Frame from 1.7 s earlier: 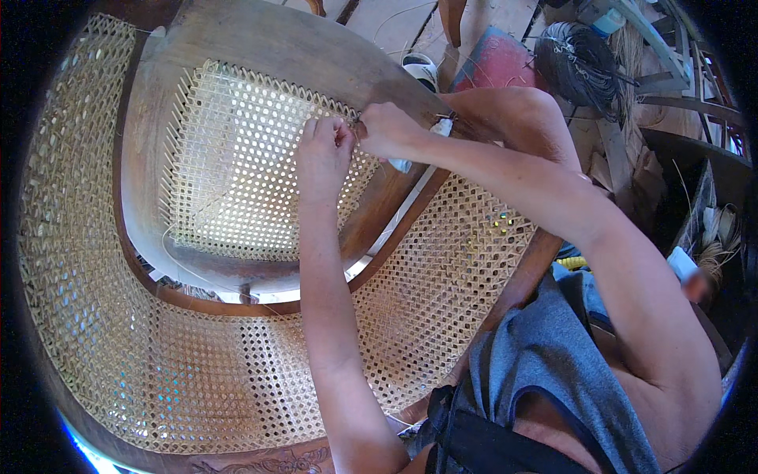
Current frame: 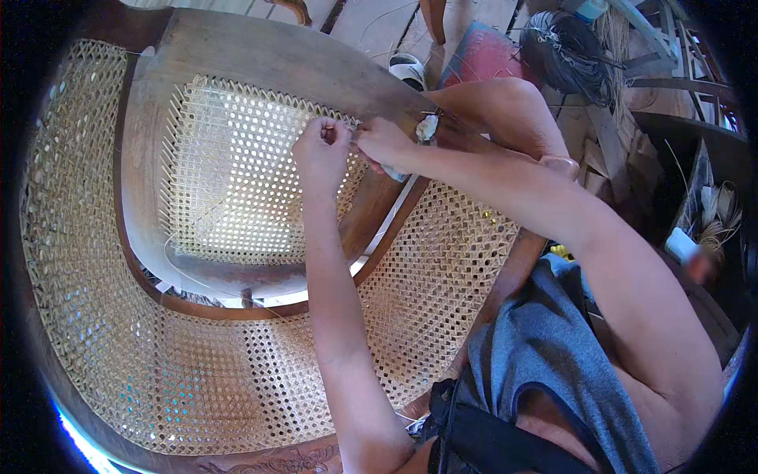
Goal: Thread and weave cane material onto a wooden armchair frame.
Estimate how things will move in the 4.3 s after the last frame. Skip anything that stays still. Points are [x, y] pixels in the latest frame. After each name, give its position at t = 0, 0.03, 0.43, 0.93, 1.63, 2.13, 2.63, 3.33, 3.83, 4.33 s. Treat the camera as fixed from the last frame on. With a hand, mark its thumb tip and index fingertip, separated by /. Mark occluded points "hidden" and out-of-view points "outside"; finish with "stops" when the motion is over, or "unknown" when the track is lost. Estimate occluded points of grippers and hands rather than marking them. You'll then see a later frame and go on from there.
long thin cane strand: [346, 130] [345, 130] [343, 128] [336, 122] [339, 126] [350, 125] [355, 122] [359, 124] [362, 122] [348, 120]
metal weaving tool with wrapped handle: [390, 168] [390, 170] [391, 172] [407, 154] [404, 153] [405, 153] [405, 156] [404, 157] [438, 144] [418, 132]
right hand: [358, 148]/[363, 159] [355, 147]/[359, 159] [355, 138]/[356, 146] [371, 130]/[378, 137] [370, 132]/[374, 140] [367, 135]/[375, 140] [364, 128]/[372, 139] [365, 130]/[370, 139] [382, 115]/[402, 126] [368, 115]/[377, 108]

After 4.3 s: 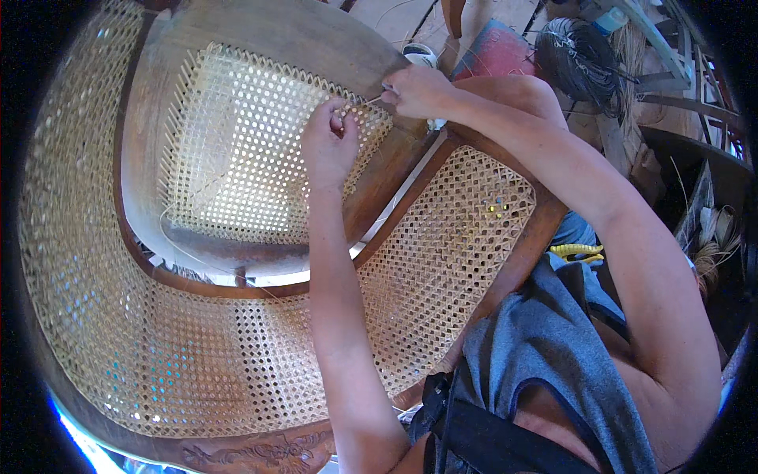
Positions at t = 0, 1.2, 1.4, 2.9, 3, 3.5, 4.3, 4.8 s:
long thin cane strand: [365, 103] [287, 295] [291, 292] [320, 241] [319, 247] [255, 282] [182, 180] [180, 194]
metal weaving tool with wrapped handle: [434, 122] [170, 221] [171, 208] [173, 188] [174, 185] [173, 196] [173, 188] [177, 204]
yellow-handled cutters: [577, 252] [616, 262] [437, 192] hidden hidden hidden hidden hidden
left hand: [352, 118]/[342, 108] [173, 228]/[159, 224] [174, 211]/[161, 207] [179, 185]/[175, 189] [178, 184]/[174, 188] [180, 199]/[176, 192] [176, 188]/[179, 187] [180, 197]/[184, 192]
right hand: [386, 100]/[395, 94] [606, 254]/[588, 223] [436, 181]/[437, 156] [581, 223]/[576, 211] [578, 217]/[572, 205] [411, 234]/[412, 217] [187, 175]/[173, 179] [177, 191]/[173, 187]

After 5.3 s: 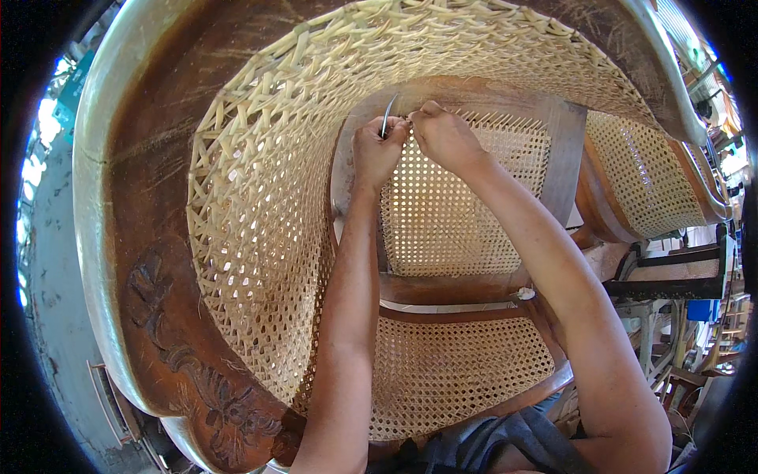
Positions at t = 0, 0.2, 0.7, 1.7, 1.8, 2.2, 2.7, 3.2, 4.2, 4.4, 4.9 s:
long thin cane strand: [407, 120] [407, 120] [408, 119] [411, 118] [409, 118] [408, 119] [413, 118] [422, 116] [438, 150] [433, 146] [418, 122]
metal weaving tool with wrapped handle: [387, 117] [388, 116] [389, 117] [389, 117] [389, 117] [386, 120] [397, 119] [369, 98] [463, 151] [468, 141] [434, 184]
left hand: [402, 125]/[401, 126] [403, 122]/[403, 124] [404, 123]/[404, 125] [405, 124]/[404, 125] [405, 124]/[405, 126] [407, 120]/[405, 123] [407, 120]/[403, 118] [403, 114]/[391, 119] [434, 152]/[437, 149] [425, 147]/[422, 144] [406, 111]/[401, 108]
right hand: [420, 129]/[420, 124] [417, 126]/[415, 119] [420, 115]/[417, 113] [414, 105]/[416, 100] [416, 109]/[419, 104] [417, 110]/[422, 105] [427, 133]/[417, 114] [445, 123]/[442, 108] [444, 158]/[443, 169] [454, 146]/[453, 153] [426, 148]/[424, 165]

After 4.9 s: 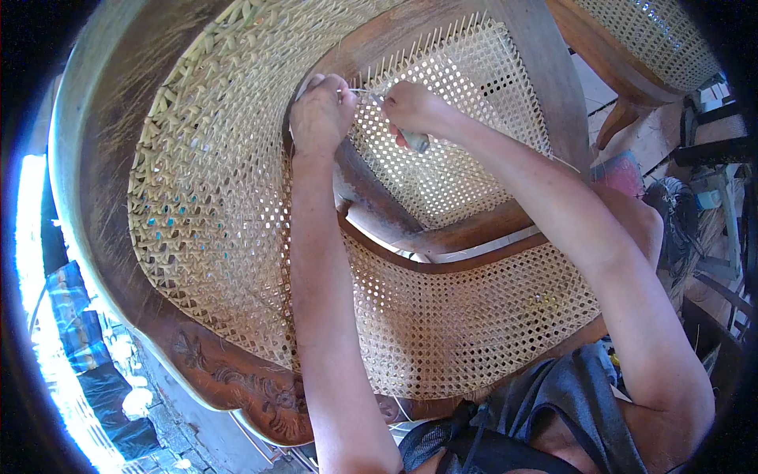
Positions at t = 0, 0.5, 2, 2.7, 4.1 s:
long thin cane strand: [361, 92] [358, 91] [426, 111] [355, 84] [382, 85]
metal weaving tool with wrapped handle: [412, 137] [407, 143] [496, 173] [410, 139] [445, 147]
left hand: [345, 90]/[341, 90] [349, 88]/[344, 85] [406, 104]/[405, 98] [364, 86]/[359, 82] [383, 88]/[381, 90]
right hand: [382, 110]/[393, 126] [375, 109]/[387, 127] [449, 118]/[461, 141] [384, 105]/[393, 118] [411, 108]/[420, 126]

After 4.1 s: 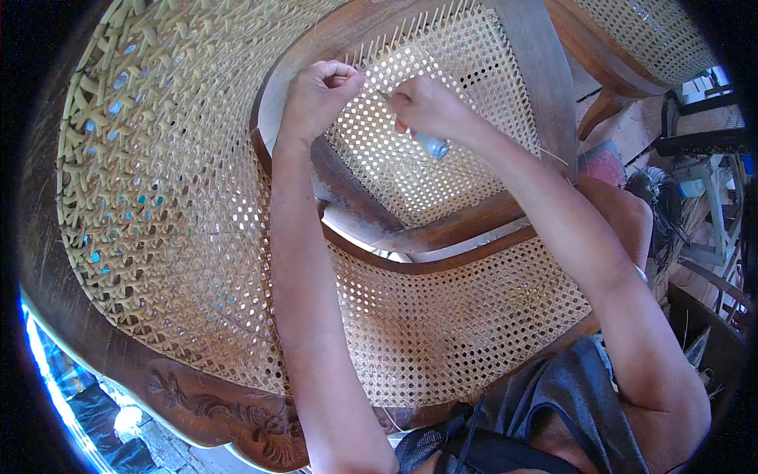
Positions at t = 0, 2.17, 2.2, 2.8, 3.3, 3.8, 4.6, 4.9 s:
long thin cane strand: [359, 76] [356, 84] [357, 83] [376, 88] [376, 101] [318, 86] [376, 104] [383, 106]
metal weaving tool with wrapped handle: [428, 141] [405, 147] [406, 147] [419, 140] [466, 144] [429, 123] [506, 137] [506, 145]
left hand: [359, 79]/[357, 81] [365, 83]/[357, 81] [364, 84]/[356, 81] [367, 84]/[369, 78] [309, 91]/[305, 84] [288, 92]/[282, 95] [324, 87]/[318, 93] [303, 92]/[294, 96]
right hand: [390, 100]/[400, 118] [383, 103]/[392, 110] [383, 104]/[391, 111] [382, 105]/[392, 116] [437, 111]/[437, 115] [426, 125]/[414, 114] [502, 134]/[499, 127] [502, 142]/[500, 132]

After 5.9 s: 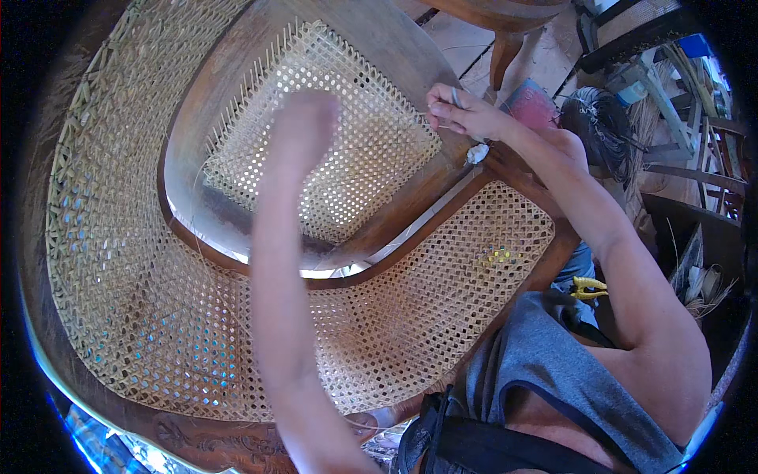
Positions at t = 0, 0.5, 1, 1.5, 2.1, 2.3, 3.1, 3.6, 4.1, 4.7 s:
long thin cane strand: [385, 117] [440, 122] [267, 150] [230, 140] [237, 131] [256, 135] [248, 134] [247, 134] [261, 140] [307, 125]
metal weaving tool with wrapped handle: [457, 103] [459, 149] [356, 185] [315, 175] [310, 178] [317, 170] [332, 178] [319, 181] [325, 172] [389, 171]
left hand: [335, 112]/[330, 102] [425, 124]/[420, 125] [249, 130]/[248, 123] [240, 135]/[237, 135] [243, 135]/[240, 130] [251, 139]/[248, 134] [256, 136]/[251, 132] [259, 134]/[252, 133] [260, 140]/[260, 133] [290, 129]/[292, 124]
right hand: [432, 108]/[438, 114] [421, 112]/[425, 123] [300, 169]/[313, 177] [279, 153]/[294, 166] [275, 152]/[287, 165] [272, 146]/[286, 159] [294, 150]/[308, 161] [282, 142]/[296, 151] [275, 141]/[293, 158] [320, 130]/[346, 137]

